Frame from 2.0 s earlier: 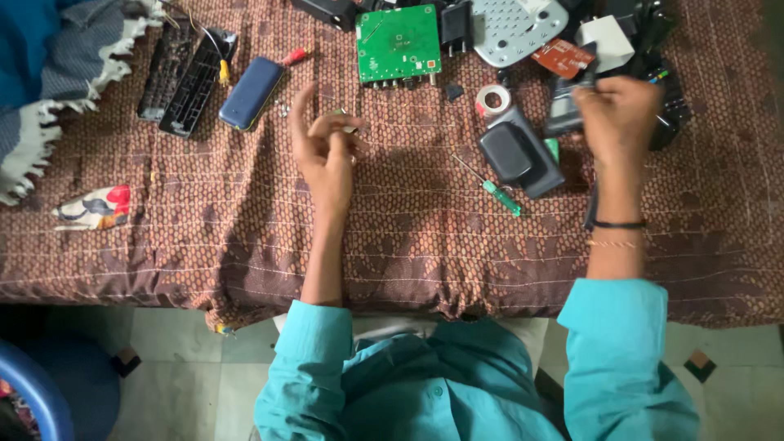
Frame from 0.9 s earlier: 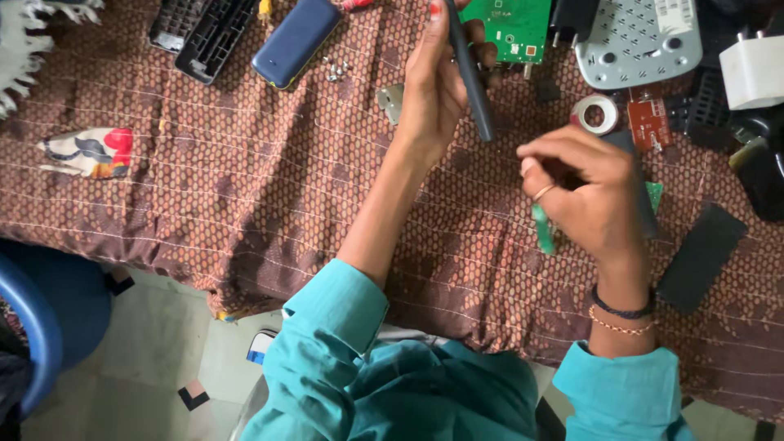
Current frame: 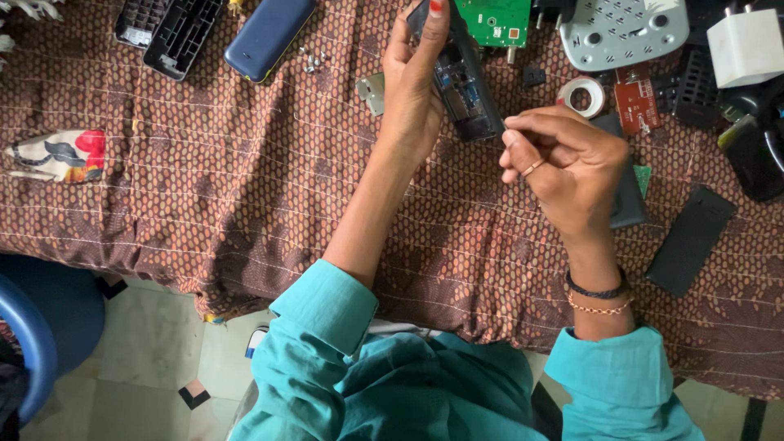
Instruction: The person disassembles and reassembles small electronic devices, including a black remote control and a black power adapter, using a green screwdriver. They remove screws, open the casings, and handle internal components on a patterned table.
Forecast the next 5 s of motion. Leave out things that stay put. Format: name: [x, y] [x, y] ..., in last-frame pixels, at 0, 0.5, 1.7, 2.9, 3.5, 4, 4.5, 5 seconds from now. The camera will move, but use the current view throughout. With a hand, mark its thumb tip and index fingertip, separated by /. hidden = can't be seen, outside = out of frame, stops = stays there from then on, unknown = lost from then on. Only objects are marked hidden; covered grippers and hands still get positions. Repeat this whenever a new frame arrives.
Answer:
black mobile phone with open back: [458, 71] [452, 66] [494, 70] [473, 74] [475, 88] stops
green screwdriver: [517, 146] [512, 117] hidden [519, 116] [522, 122] [501, 120] [494, 117] [511, 116]
left hand: [435, 18]/[440, 5] [427, 11]/[429, 11] [496, 91]/[497, 59] [466, 73]/[474, 1] [496, 96]/[480, 4] [482, 91]/[488, 14] [469, 63]/[484, 14] [478, 52]/[487, 10]
right hand: [510, 133]/[510, 119] [513, 127]/[513, 104] [529, 133]/[529, 106] [520, 124]/[524, 99] [524, 127]/[532, 101] [500, 129]/[508, 110] [503, 127]/[497, 119] [512, 121]/[519, 112]

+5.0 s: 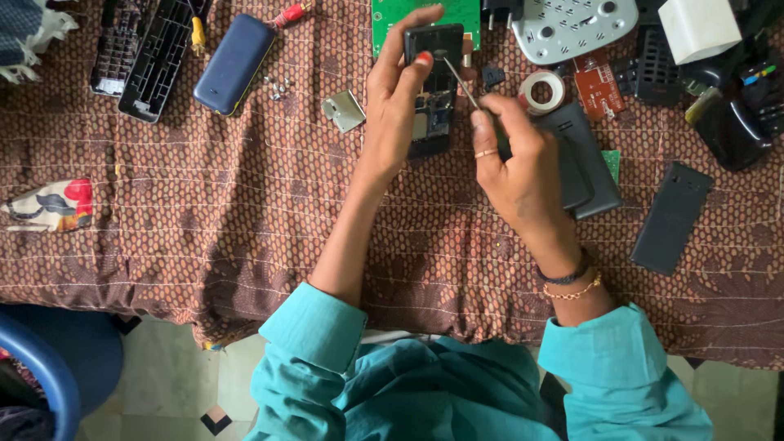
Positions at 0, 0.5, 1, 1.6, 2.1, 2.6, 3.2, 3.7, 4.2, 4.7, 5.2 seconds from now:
black mobile phone with open back: [432, 91] [432, 100] [438, 107] [445, 109] [452, 121] [463, 103] [445, 88] [445, 113] [447, 128] [441, 125] [439, 117]
green screwdriver: [478, 109] [481, 107] [472, 102] [517, 98] [496, 117] [489, 112] [497, 146] [426, 189] [506, 130] [539, 103] [470, 140]
left hand: [429, 52]/[434, 10] [393, 41]/[448, 28] [396, 45]/[456, 51] [417, 49]/[467, 34] [453, 76]/[475, 43] [460, 79]/[474, 38] [425, 81]/[457, 29] [401, 61]/[480, 45] [431, 71]/[467, 67] [419, 66]/[459, 56] [418, 71]/[453, 32]
right hand: [471, 115]/[478, 105] [471, 109]/[481, 101] [480, 107]/[470, 121] [492, 99]/[501, 100] [486, 100]/[485, 80] [466, 104]/[490, 68] [451, 136]/[456, 100] [409, 167]/[430, 98] [453, 120]/[475, 98] [490, 98]/[506, 84] [481, 97]/[492, 77]

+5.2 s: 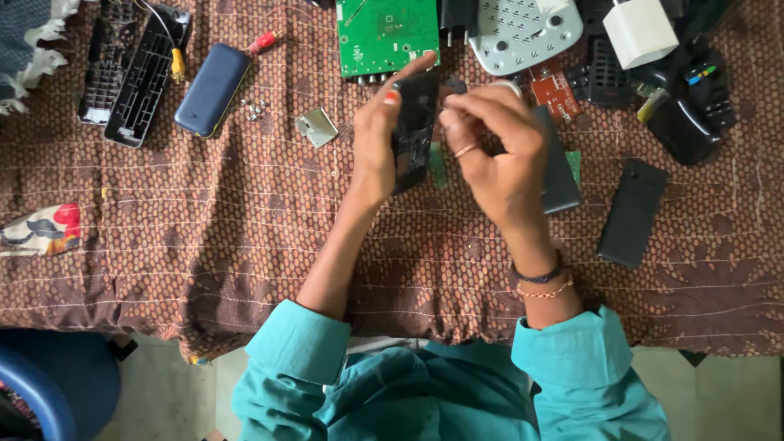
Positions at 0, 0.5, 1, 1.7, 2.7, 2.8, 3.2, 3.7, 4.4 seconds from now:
black mobile phone with open back: [414, 132] [434, 112] [416, 132] [418, 124] [428, 122] [430, 122] [431, 109] [429, 112] [428, 127]
left hand: [389, 92]/[424, 54] [431, 118]/[440, 64] [390, 105]/[420, 58] [399, 103]/[423, 57] [411, 117]/[433, 62] [414, 115]/[434, 64] [425, 123]/[439, 59] [414, 125]/[430, 58] [394, 118]/[424, 62]
right hand: [450, 112]/[460, 93] [450, 125]/[455, 118] [433, 126]/[443, 103] [428, 127]/[438, 108] [463, 122]/[445, 126] [461, 124]/[446, 128] [450, 124]/[454, 116] [452, 109]/[441, 104] [442, 102]/[453, 86]

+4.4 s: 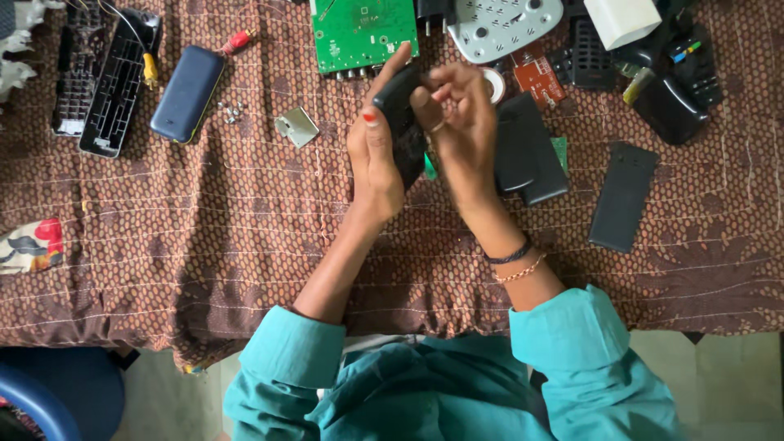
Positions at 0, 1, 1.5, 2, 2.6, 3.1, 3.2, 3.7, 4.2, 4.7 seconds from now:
black mobile phone with open back: [404, 125] [383, 122] [401, 122] [398, 117] [392, 127] [383, 109] [381, 110] [394, 125] [417, 125] [399, 149]
left hand: [368, 119]/[397, 60] [343, 114]/[368, 51] [367, 118]/[391, 58] [367, 114]/[388, 55] [354, 114]/[385, 59] [351, 112]/[378, 60] [349, 111]/[374, 59] [353, 108]/[389, 63] [387, 113]/[416, 60] [342, 88]/[403, 51]
right hand: [418, 99]/[429, 82] [392, 138]/[380, 101] [418, 110]/[416, 89] [407, 122]/[409, 100] [409, 121]/[412, 91] [398, 143]/[398, 121] [395, 146]/[395, 126] [400, 132]/[408, 99] [449, 98]/[448, 108] [473, 94]/[467, 98]

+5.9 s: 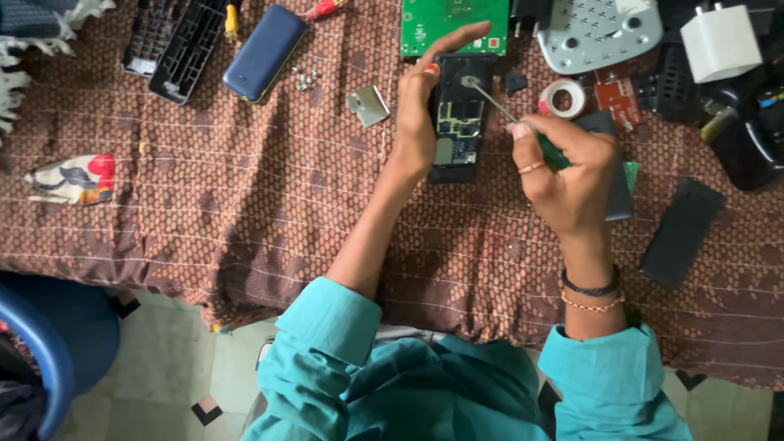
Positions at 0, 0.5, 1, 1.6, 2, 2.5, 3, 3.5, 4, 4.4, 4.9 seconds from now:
green screwdriver: [529, 131] [525, 118] [542, 124] [541, 125] [538, 127] [532, 126] [536, 125] [534, 126] [536, 126] [538, 125] [544, 119]
right hand: [522, 130]/[523, 126] [524, 117]/[505, 142] [521, 123]/[520, 118] [512, 121]/[516, 122] [506, 121]/[517, 123] [506, 122]/[515, 124] [512, 121]/[523, 123] [510, 124]/[520, 127] [508, 123]/[520, 126] [512, 122]/[522, 123] [517, 124]/[533, 96]

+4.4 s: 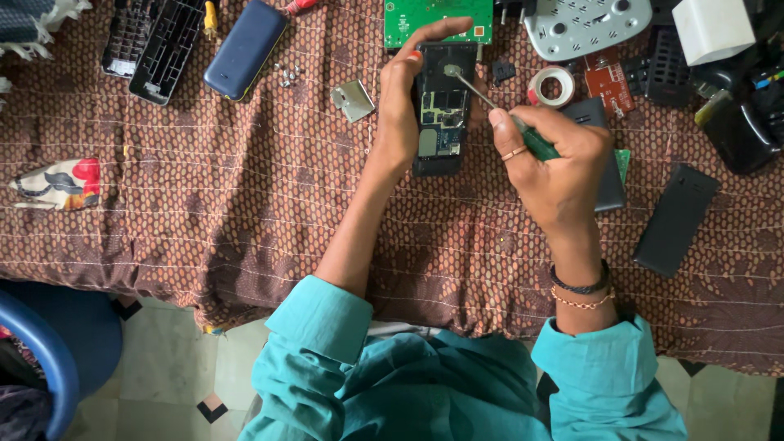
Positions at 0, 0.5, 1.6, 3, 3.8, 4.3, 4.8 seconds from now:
black mobile phone with open back: [443, 109] [441, 109] [437, 66] [469, 83] [462, 75] [464, 73] [468, 93]
green screwdriver: [510, 118] [512, 111] [500, 87] outside outside outside [548, 16]
left hand: [413, 56]/[464, 23] [414, 57]/[464, 20] [422, 34]/outside [423, 11]/outside [422, 8]/outside [421, 6]/outside [448, 23]/outside
right hand: [495, 114]/[506, 115] [500, 116]/[515, 87] [517, 120]/[520, 99] outside outside outside outside

